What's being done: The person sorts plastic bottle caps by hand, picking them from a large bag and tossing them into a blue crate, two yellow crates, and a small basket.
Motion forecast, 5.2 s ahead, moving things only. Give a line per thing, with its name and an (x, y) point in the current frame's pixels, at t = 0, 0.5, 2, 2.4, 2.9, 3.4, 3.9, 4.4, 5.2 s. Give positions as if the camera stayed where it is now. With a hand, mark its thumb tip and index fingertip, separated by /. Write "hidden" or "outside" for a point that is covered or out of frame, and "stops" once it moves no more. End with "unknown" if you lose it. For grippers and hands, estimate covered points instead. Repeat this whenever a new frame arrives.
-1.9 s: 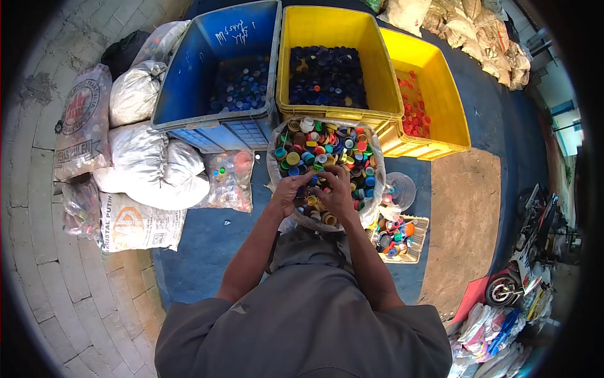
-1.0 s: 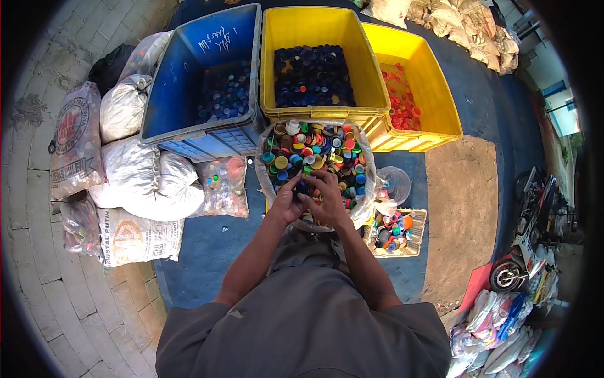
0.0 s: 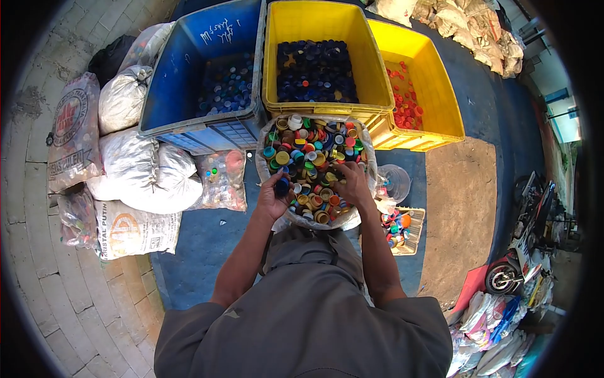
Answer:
handful of dark blue bottle caps: (281, 187) (277, 182) (293, 186) (292, 192) (282, 189) (274, 190) (293, 190) (311, 189) (311, 179)
left hand: (278, 170)/(285, 175) (268, 166)/(277, 171) (296, 168)/(298, 171) (297, 178)/(299, 174) (277, 175)/(287, 174) (266, 180)/(275, 178) (292, 169)/(296, 177) (318, 168)/(320, 176) (306, 160)/(317, 165)
right hand: (336, 183)/(337, 167) (307, 181)/(303, 166) (300, 177)/(301, 159) (324, 173)/(330, 156) (316, 171)/(313, 160) (316, 168)/(317, 160) (324, 171)/(325, 165) (322, 183)/(327, 165) (346, 175)/(344, 161)

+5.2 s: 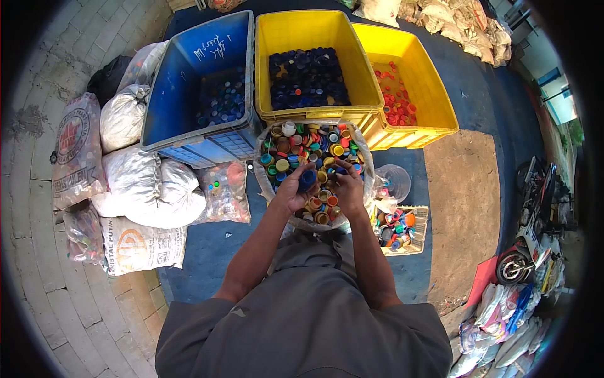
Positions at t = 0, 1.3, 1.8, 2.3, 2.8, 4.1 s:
handful of dark blue bottle caps: (307, 180) (302, 138) hidden hidden hidden hidden
small bunch of dark blue bottle caps: (340, 171) (327, 134) hidden hidden hidden hidden
left hand: (301, 163)/(312, 167) (296, 126)/(306, 128) (269, 69)/(277, 78) (290, 168)/(289, 169) (294, 167)/(292, 166) (360, 168)/(359, 160)
right hand: (340, 173)/(338, 161) (327, 144)/(322, 124) (350, 99)/(350, 90) (352, 145)/(348, 134) (345, 148)/(343, 145) (374, 189)/(372, 179)

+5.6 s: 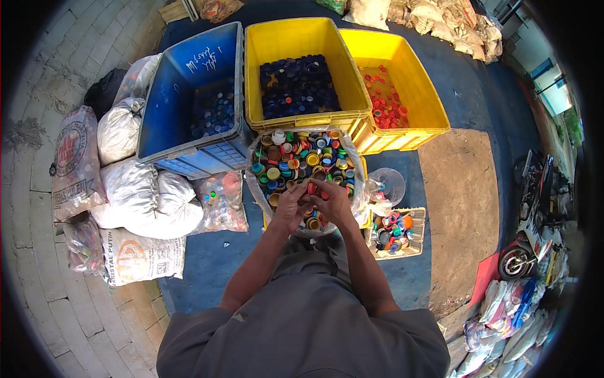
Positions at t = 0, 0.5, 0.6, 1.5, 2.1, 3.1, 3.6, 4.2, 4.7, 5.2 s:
handful of red bottle caps: (325, 194) (325, 196) (326, 194) (371, 204) (364, 203) (341, 205) (344, 201) (346, 195) (347, 201) (322, 199)
handful of red bottle caps: (307, 193) (304, 197) (302, 200) hidden hidden (282, 193) hidden hidden hidden (298, 197)
left hand: (304, 185)/(308, 185) (302, 188)/(305, 185) (297, 184)/(301, 181) (345, 196)/(352, 178) (344, 196)/(353, 181) (287, 175)/(290, 181) (301, 202)/(306, 187) (305, 204)/(312, 186) (306, 201)/(308, 183) (308, 202)/(304, 178)
right hand: (312, 199)/(313, 180) (312, 198)/(315, 183) (313, 194)/(318, 184) (386, 193)/(374, 187) (377, 193)/(366, 185) (340, 209)/(344, 203) (340, 206)/(346, 200) (348, 189)/(344, 190) (356, 189)/(349, 194) (310, 193)/(313, 192)

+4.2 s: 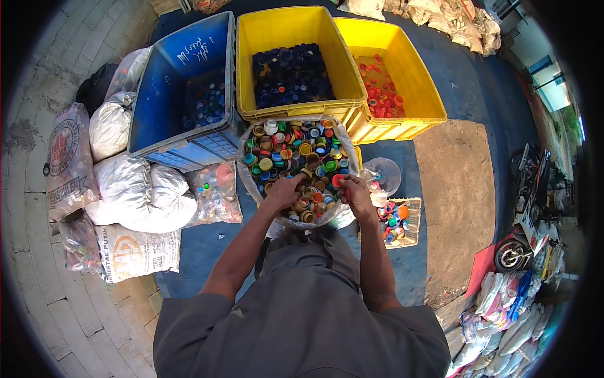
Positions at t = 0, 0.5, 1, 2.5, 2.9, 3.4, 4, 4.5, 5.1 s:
handful of red bottle caps: (341, 185) (341, 192) (316, 190) (316, 191) (320, 193) (347, 180) (410, 93) hidden hidden
handful of red bottle caps: hidden hidden (290, 189) (292, 190) (279, 183) (318, 173) (405, 85) hidden hidden
left hand: (298, 195)/(306, 177) (299, 192)/(301, 174) (301, 193)/(297, 169) (307, 195)/(303, 170) (274, 174)/(286, 168) (316, 169)/(319, 158) (400, 81)/(401, 78) (271, 114)/(280, 113) (255, 180)/(255, 177)
right hand: (342, 179)/(338, 180) (351, 180)/(343, 185) (303, 184)/(306, 183) (308, 182)/(308, 184) (323, 178)/(319, 177) (347, 185)/(347, 165) (409, 97)/(410, 92) (388, 134)/(388, 125) (273, 141)/(280, 132)

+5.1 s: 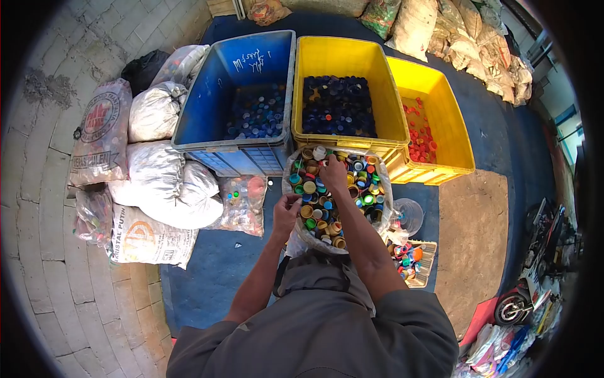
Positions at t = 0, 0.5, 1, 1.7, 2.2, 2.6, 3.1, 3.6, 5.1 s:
bunch of red and orange bottle caps: (324, 163) (343, 183) (363, 198) (360, 184) (359, 174) (383, 203) (368, 185) (354, 169) (360, 206)
bunch of red bottle caps: hidden hidden (313, 174) (298, 193) (320, 175) (335, 170) (310, 182) (319, 173) (339, 200)
left hand: (300, 200)/(300, 197) (307, 181)/(305, 173) (314, 177)/(308, 169) (297, 187)/(301, 184) (330, 179)/(326, 173) (337, 174)/(333, 166) (310, 168)/(312, 173) (328, 172)/(325, 166) (347, 199)/(342, 198)
right hand: (321, 166)/(328, 160) (347, 183)/(346, 177) (363, 190)/(362, 189) (346, 165)/(339, 157) (359, 175)/(361, 172) (390, 194)/(383, 194) (346, 172)/(346, 164) (350, 169)/(359, 164) (347, 206)/(353, 191)

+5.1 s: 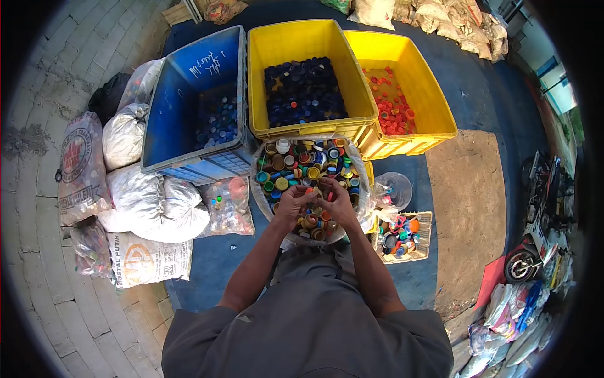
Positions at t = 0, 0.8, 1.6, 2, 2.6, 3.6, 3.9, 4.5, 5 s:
bunch of red and orange bottle caps: (329, 196) (347, 202) (333, 213) (330, 208) (347, 214) (324, 202) (324, 200) (323, 198) (333, 196)
bunch of red bottle caps: (307, 193) hidden (281, 175) (283, 209) hidden (299, 195) (296, 198) (303, 199) (302, 196)
left hand: (314, 191)/(309, 189) (295, 165)/(293, 158) (283, 166)/(288, 167) (291, 189)/(289, 200) (301, 182)/(299, 167) (315, 199)/(311, 185) (312, 198)/(305, 179) (297, 182)/(310, 181) (298, 192)/(304, 180)
right hand: (315, 197)/(320, 180) (336, 197)/(341, 188) (329, 214)/(333, 208) (330, 207)/(334, 203) (350, 209)/(344, 202) (323, 186)/(317, 195) (326, 184)/(318, 193) (317, 185)/(314, 185) (341, 199)/(331, 179)

